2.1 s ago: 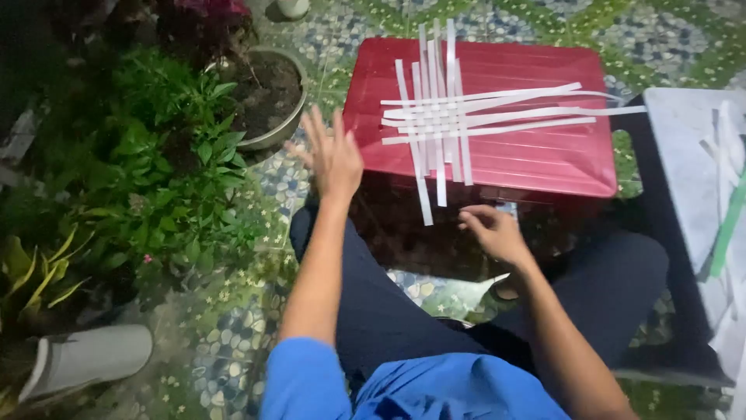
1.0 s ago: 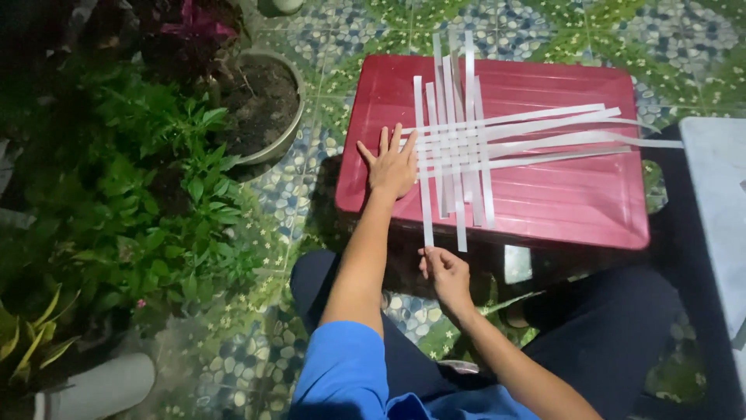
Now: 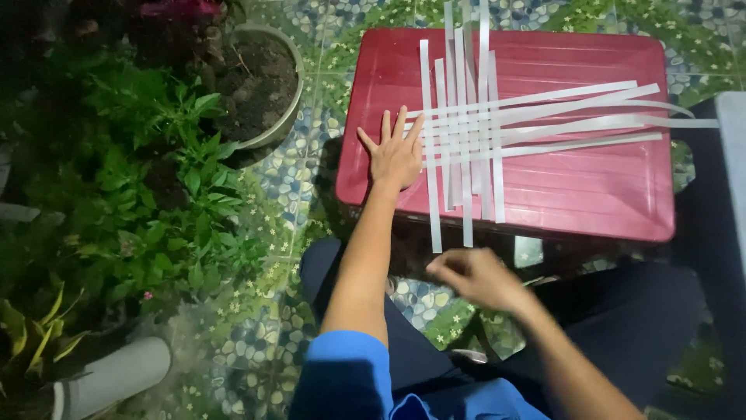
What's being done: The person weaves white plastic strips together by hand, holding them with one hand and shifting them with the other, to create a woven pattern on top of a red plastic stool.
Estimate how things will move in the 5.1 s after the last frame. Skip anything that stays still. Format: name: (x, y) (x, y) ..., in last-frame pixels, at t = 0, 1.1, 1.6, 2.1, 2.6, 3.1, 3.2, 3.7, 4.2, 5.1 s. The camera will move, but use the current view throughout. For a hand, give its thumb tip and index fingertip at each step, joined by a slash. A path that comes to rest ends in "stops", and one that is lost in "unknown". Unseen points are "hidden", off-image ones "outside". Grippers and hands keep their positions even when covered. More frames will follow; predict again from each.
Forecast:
left hand: (417, 142)/(424, 118) (412, 145)/(420, 117) (413, 141)/(417, 120) (414, 141)/(419, 116) (413, 141)/(417, 114) (413, 140)/(417, 115) (414, 140)/(418, 115) (414, 141)/(417, 114) (421, 118)/(413, 105) (422, 128)/(424, 112)
right hand: (435, 274)/(432, 280) (443, 117)/(450, 105) (427, 125)/(449, 102) (445, 106)/(448, 99) (428, 158)/(436, 99) (432, 163)/(426, 105) (434, 161)/(426, 104) (432, 159)/(425, 105) (435, 161)/(430, 111) (431, 163)/(432, 103)

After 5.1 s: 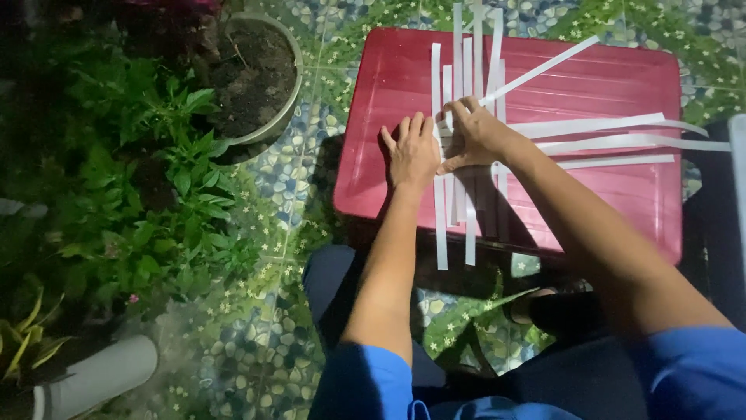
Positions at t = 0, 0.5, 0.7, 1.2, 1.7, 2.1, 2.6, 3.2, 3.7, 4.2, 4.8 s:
left hand: (429, 138)/(431, 121) (428, 139)/(430, 120) (426, 140)/(431, 117) (427, 142)/(431, 111) (444, 131)/(431, 107) (446, 133)/(433, 106) (445, 132)/(430, 105) (439, 131)/(435, 106) (438, 131)/(433, 105) (441, 132)/(433, 104) (434, 136)/(431, 124)
right hand: (438, 176)/(441, 112) (438, 178)/(446, 115) (435, 178)/(445, 117) (455, 186)/(447, 118) (452, 190)/(444, 118) (451, 191)/(444, 120) (450, 191)/(447, 113) (462, 189)/(456, 114) (478, 177)/(482, 111) (477, 178)/(493, 111) (476, 178)/(491, 111)

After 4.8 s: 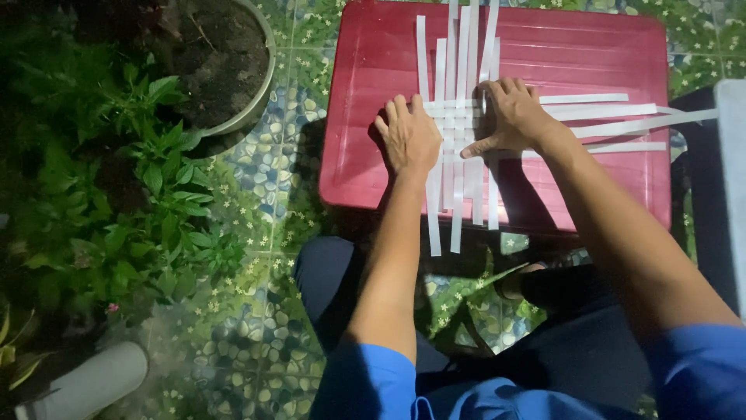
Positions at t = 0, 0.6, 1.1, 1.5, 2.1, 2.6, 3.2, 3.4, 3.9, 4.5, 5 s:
left hand: (423, 116)/(419, 103) (424, 123)/(421, 98) (422, 123)/(423, 102) (427, 123)/(421, 89) (419, 123)/(412, 80) (403, 115)/(419, 91) (408, 117)/(403, 90) (408, 119)/(404, 91) stops
right hand: (468, 158)/(481, 86) (468, 159)/(481, 88) (467, 160)/(468, 101) (469, 159)/(467, 98) (470, 160)/(470, 96) (431, 181)/(427, 107) (412, 186)/(415, 100) (412, 187)/(415, 103) (418, 184)/(411, 99) (426, 182)/(417, 100) (447, 182)/(441, 100)

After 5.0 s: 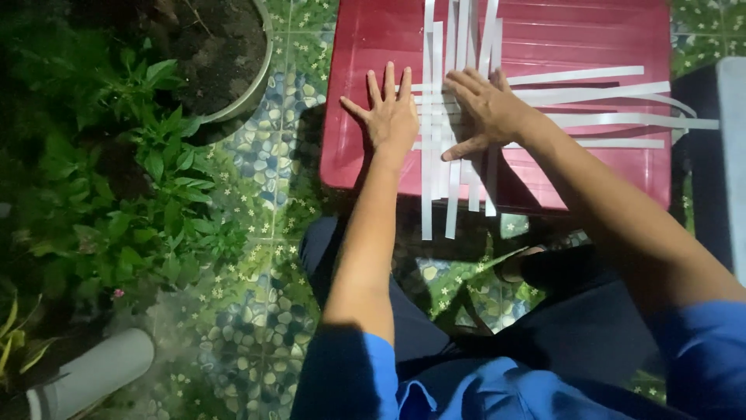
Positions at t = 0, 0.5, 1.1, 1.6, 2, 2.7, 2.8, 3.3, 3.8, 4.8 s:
left hand: (413, 101)/(407, 68) (433, 96)/(424, 68) (435, 96)/(421, 65) (421, 97)/(420, 88) (420, 102)/(420, 84) (424, 103)/(416, 72) stops
right hand: (448, 161)/(442, 78) (449, 161)/(446, 83) (449, 159)/(447, 77) (449, 161)/(444, 77) (447, 162)/(441, 81) (445, 161)/(449, 73) (445, 160)/(449, 75) (445, 161)/(444, 78) (484, 151)/(493, 64) (516, 153)/(511, 117)

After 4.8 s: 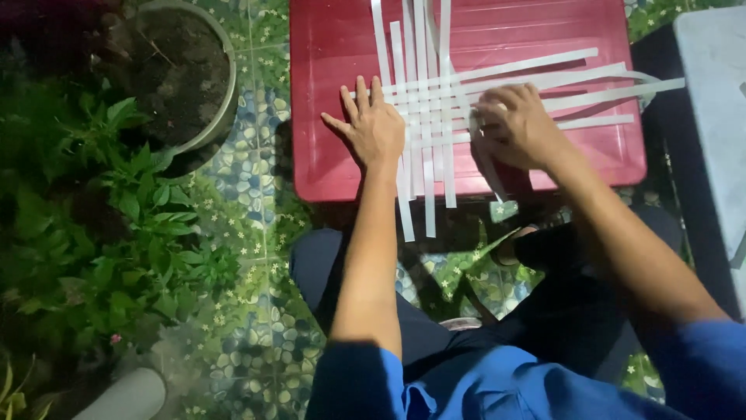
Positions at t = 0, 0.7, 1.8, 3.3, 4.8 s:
left hand: (385, 106)/(374, 78) (385, 105)/(373, 78) (385, 105)/(374, 77) (392, 103)/(378, 77) (405, 94)/(401, 77)
right hand: (485, 144)/(473, 109) (484, 144)/(474, 100) (470, 153)/(457, 64) (458, 152)/(452, 72) (456, 152)/(447, 71)

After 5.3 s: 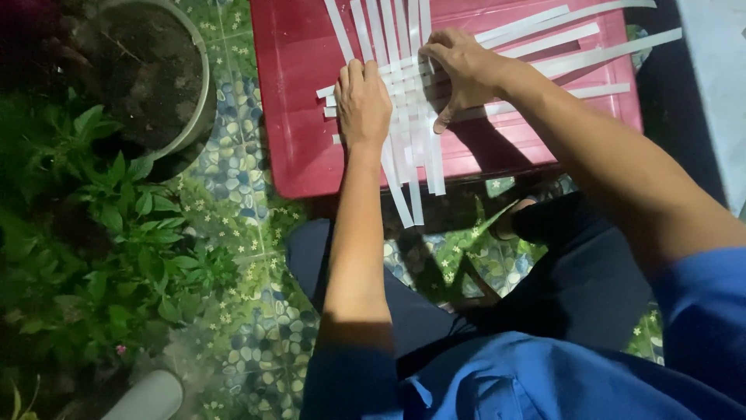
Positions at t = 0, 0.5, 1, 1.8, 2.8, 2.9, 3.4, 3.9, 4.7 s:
left hand: (370, 77)/(373, 73) (371, 76)/(374, 62) (378, 74)/(378, 76) (374, 71)/(375, 79) (372, 74)/(375, 68) (372, 75)/(373, 67) (370, 76)/(372, 66) (353, 47)/(356, 42) (347, 91)/(342, 60)
right hand: (439, 130)/(424, 49) (441, 130)/(428, 54) (440, 132)/(429, 56) (441, 132)/(429, 61) (443, 130)/(427, 53) (442, 132)/(426, 53) (441, 130)/(429, 66) (394, 211)/(394, 193) (387, 213)/(392, 224)

